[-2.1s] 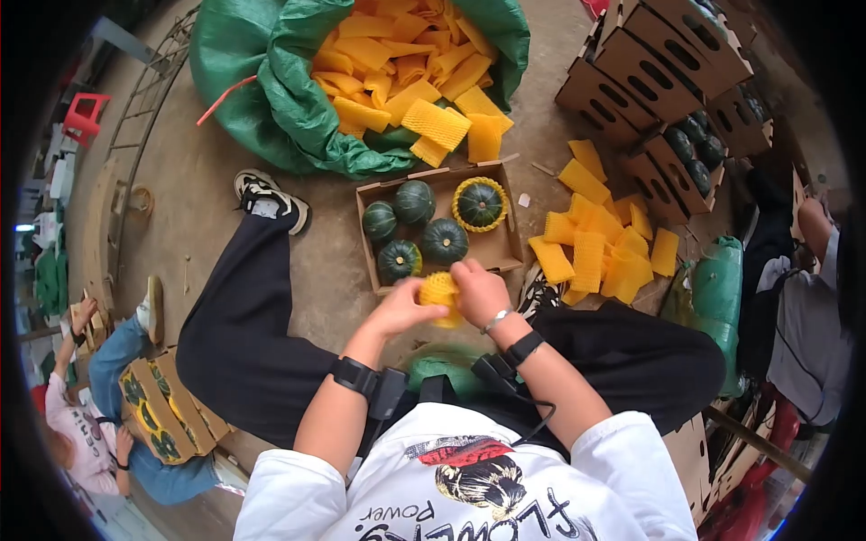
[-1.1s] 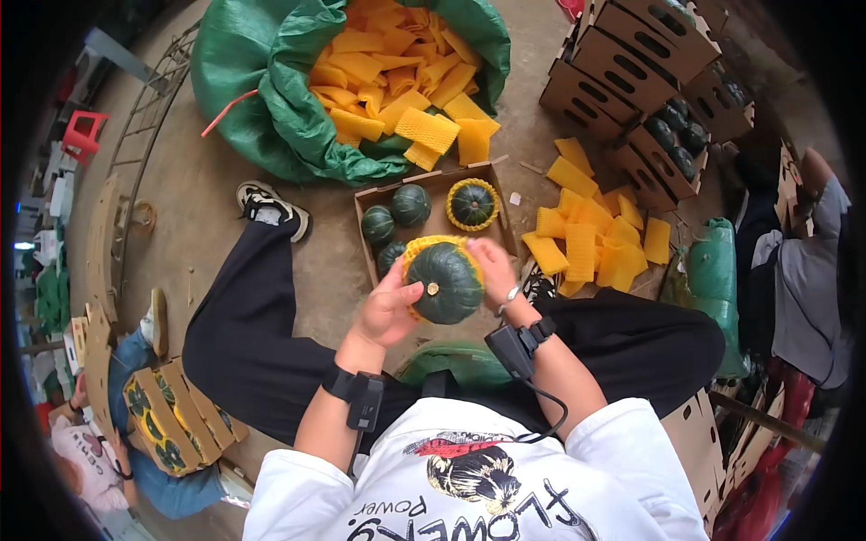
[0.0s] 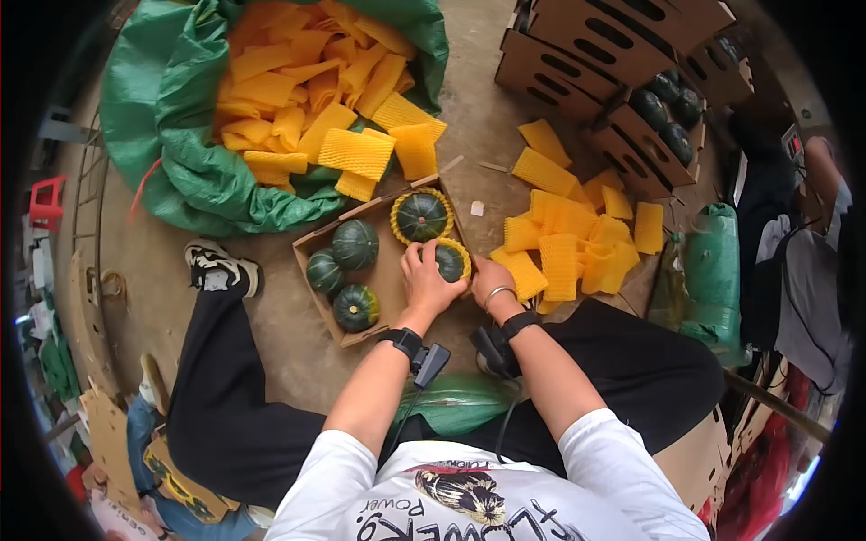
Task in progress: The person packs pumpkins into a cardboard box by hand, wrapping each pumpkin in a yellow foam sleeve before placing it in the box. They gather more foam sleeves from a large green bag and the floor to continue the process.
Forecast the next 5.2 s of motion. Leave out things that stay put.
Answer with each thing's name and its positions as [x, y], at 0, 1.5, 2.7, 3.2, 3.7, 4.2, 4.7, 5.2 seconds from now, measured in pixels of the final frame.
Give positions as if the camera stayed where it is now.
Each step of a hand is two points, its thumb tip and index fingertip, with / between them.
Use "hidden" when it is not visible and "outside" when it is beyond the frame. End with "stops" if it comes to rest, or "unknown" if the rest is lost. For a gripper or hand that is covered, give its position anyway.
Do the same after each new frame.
dark green pumpkin: [448, 262] [424, 293] [424, 293] [424, 293] [446, 261] [439, 268] stops
dark green pumpkin: [355, 245] [355, 245] [387, 349] [382, 332] [375, 257] [385, 260] [378, 263] [378, 263]
yellow foam sleeve: [455, 258] [415, 305] [415, 305] [415, 305] [450, 260] [437, 269] stops
yellow foam sleeve: [520, 272] [394, 353] [342, 348] [379, 341] [377, 253] [384, 258] [377, 262] [377, 262]
yellow foam sleeve: [522, 234] [522, 234] [522, 234] [522, 234] [522, 234] [519, 235] [389, 420] [399, 375]
left hand: [465, 279]/[438, 242] [381, 366]/[378, 349] [325, 400]/[344, 335] [369, 361]/[348, 311] [398, 272]/[376, 236] [405, 287]/[403, 241] [385, 402]/[378, 363] [381, 403]/[380, 386]
right hand: [477, 274]/[475, 260] [412, 342]/[406, 335] [380, 325]/[362, 333] [401, 299]/[366, 308] [414, 277]/[411, 266] [512, 235]/[506, 224] [388, 397]/[384, 366] [388, 357]/[381, 348]

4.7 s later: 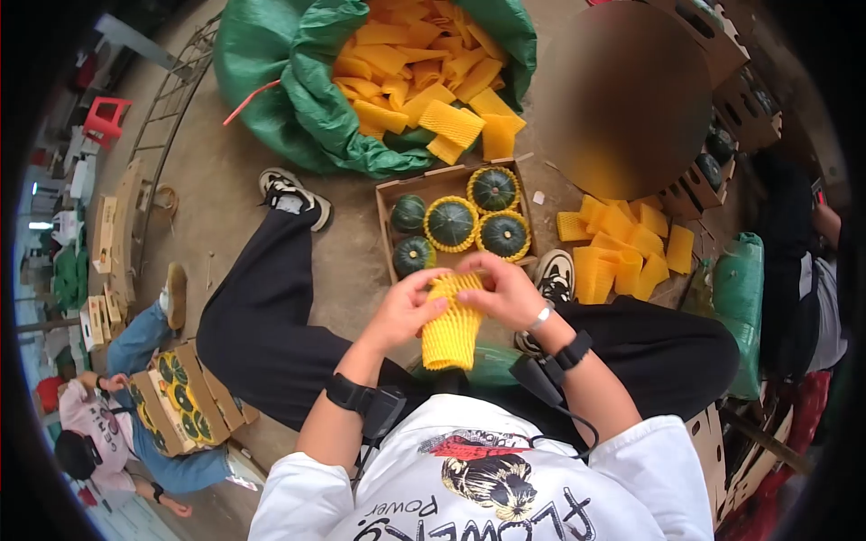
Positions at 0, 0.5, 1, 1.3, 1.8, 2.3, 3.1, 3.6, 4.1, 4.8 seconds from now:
dark green pumpkin: [409, 214] [409, 214] [409, 214] [409, 214] [409, 214] [414, 231] [427, 275] [427, 270] [409, 209] [406, 210]
yellow foam sleeve: [451, 225] [451, 225] [451, 225] [451, 225] [451, 225] [451, 225] [451, 225] [451, 225] [453, 207] [450, 217]
yellow foam sleeve: [451, 322] [469, 284] [416, 250] [398, 259] [399, 235] [348, 226] [411, 240] [435, 270] [411, 205] [405, 210]
yellow foam sleeve: [452, 123] [452, 123] [452, 123] [452, 123] [452, 123] [452, 123] [452, 123] [452, 123] [452, 123] [420, 193]
left hand: [452, 302]/[451, 272] [445, 308]/[443, 299] [390, 258]/[392, 239] [376, 249]/[376, 241] [386, 262]/[380, 238] [346, 243]/[346, 233] [398, 276]/[411, 238] [443, 292]/[426, 228] [420, 221]/[416, 189] [391, 208]/[380, 181]
right hand: [456, 297]/[458, 271] [461, 267]/[455, 262] [426, 237]/[421, 228] [400, 248]/[398, 239] [411, 242]/[411, 228] [400, 214]/[400, 202] [438, 234]/[431, 238] [439, 234]/[419, 237] [439, 228]/[433, 213] [429, 173]/[422, 142]

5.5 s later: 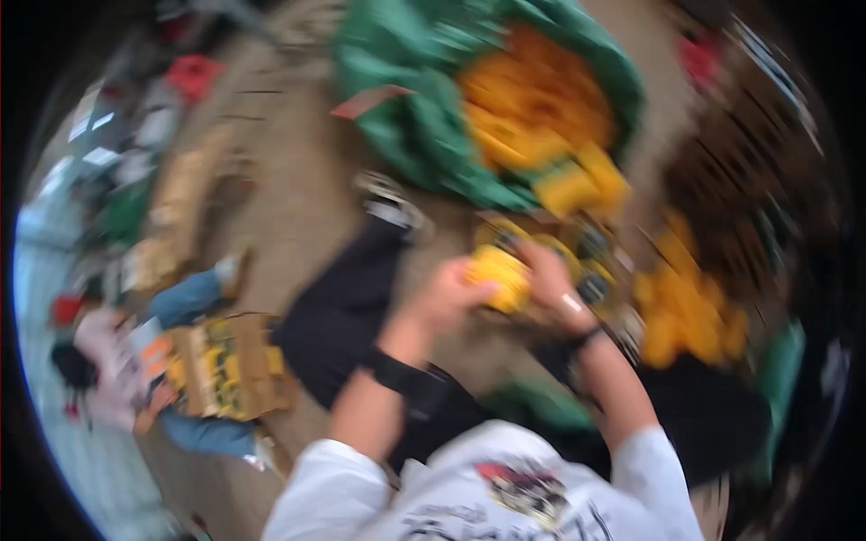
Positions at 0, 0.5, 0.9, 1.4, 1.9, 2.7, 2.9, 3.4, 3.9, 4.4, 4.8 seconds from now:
dark green pumpkin: [502, 285] [505, 285] [535, 314] [521, 320] [489, 273] [504, 281] stops
yellow foam sleeve: [498, 279] [441, 234] [506, 298] [520, 318] [492, 276] [505, 279] [509, 277] stops
yellow foam sleeve: [645, 286] [645, 286] [645, 286] [645, 286] [645, 286] [645, 286] [645, 286] [630, 252] [555, 335] [532, 304] [532, 303]
left hand: [496, 285]/[501, 270] [473, 261]/[458, 234] [532, 328]/[530, 284] [521, 329]/[507, 285] [509, 289]/[491, 247] [519, 308]/[520, 268] [519, 306]/[523, 268] [501, 278]/[499, 254] [549, 338]/[546, 335] [550, 308]/[554, 289] [552, 195]/[551, 173]
right hand: [516, 267]/[515, 258] [511, 269]/[492, 265] [562, 281]/[557, 271] [565, 296]/[552, 294] [523, 269]/[521, 265] [532, 265]/[528, 250] [540, 272]/[540, 246] [640, 256]/[639, 247] [566, 325]/[562, 323] [556, 308]/[555, 295] [549, 302]/[549, 298]

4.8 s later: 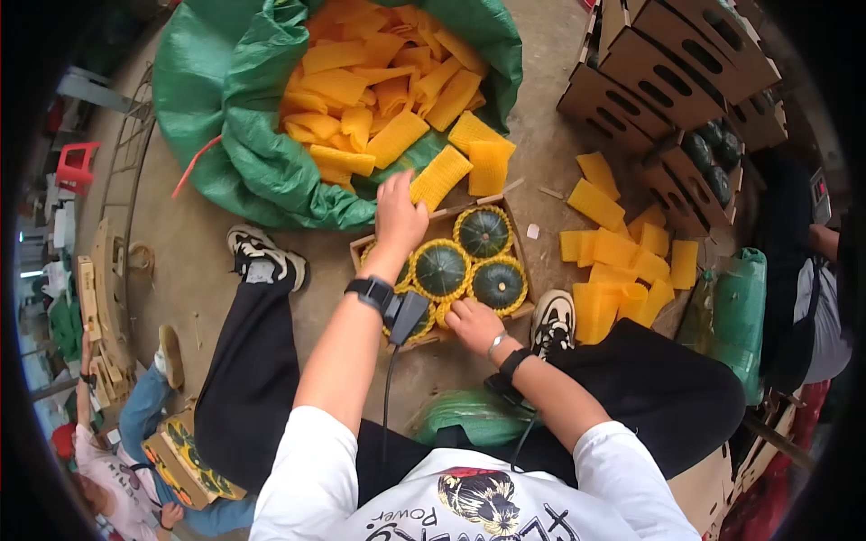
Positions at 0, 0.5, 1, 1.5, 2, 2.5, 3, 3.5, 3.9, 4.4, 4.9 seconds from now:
yellow foam sleeve: [445, 315] [447, 310] [452, 313] [456, 316] [456, 316] [452, 315] [447, 314] [453, 315] [460, 316] [475, 325] [500, 340]
yellow foam sleeve: [438, 179] [384, 286] [451, 371] [436, 323] [413, 243] [436, 233] [424, 235] stops
cardboard box of unwrapped pumpkins: hidden hidden hidden hidden hidden [727, 159] [727, 159] [727, 159] [727, 159] [733, 180] [677, 215]
left hand: [422, 204]/[414, 178] [390, 287]/[355, 252] [436, 380]/[431, 363] [426, 333]/[415, 324] [404, 252]/[401, 237] [426, 238]/[427, 232] [406, 291]/[407, 275] [445, 316]/[444, 300] [454, 327]/[449, 308] [601, 282]/[588, 268] [644, 262]/[629, 208]
right hand: [456, 323]/[454, 319] [456, 320]/[453, 317] [451, 364]/[460, 351] [457, 324]/[456, 305] [426, 255]/[440, 231] [440, 283]/[444, 268] [458, 321]/[458, 313] [450, 330]/[451, 326] [693, 149]/[689, 147] [744, 255]/[739, 256] [751, 248]/[753, 246]

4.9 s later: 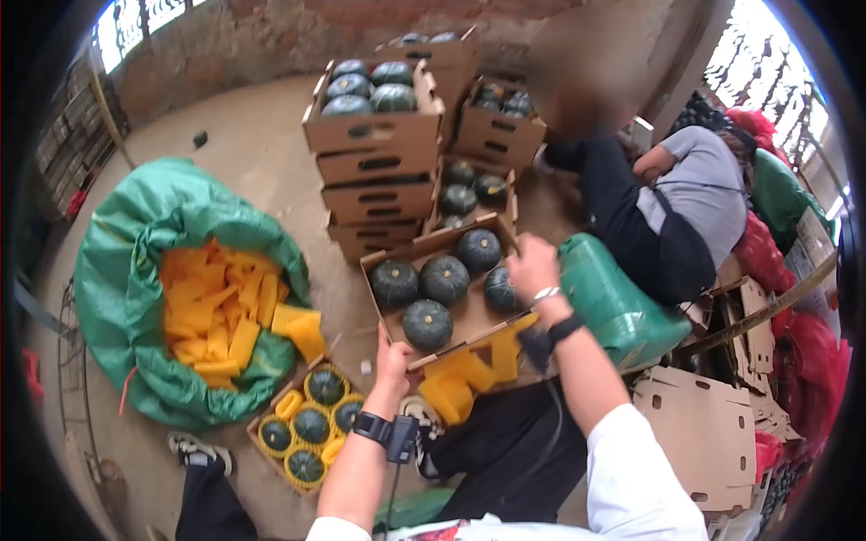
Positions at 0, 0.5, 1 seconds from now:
cardboard box of unwrapped pumpkins: [444, 289] [311, 412] [311, 424]
left hand: [410, 349]/[387, 317] [294, 486]/[268, 454] [289, 486]/[272, 469]
right hand: [502, 267]/[510, 261] [367, 373]/[374, 374] [430, 396]/[432, 380]

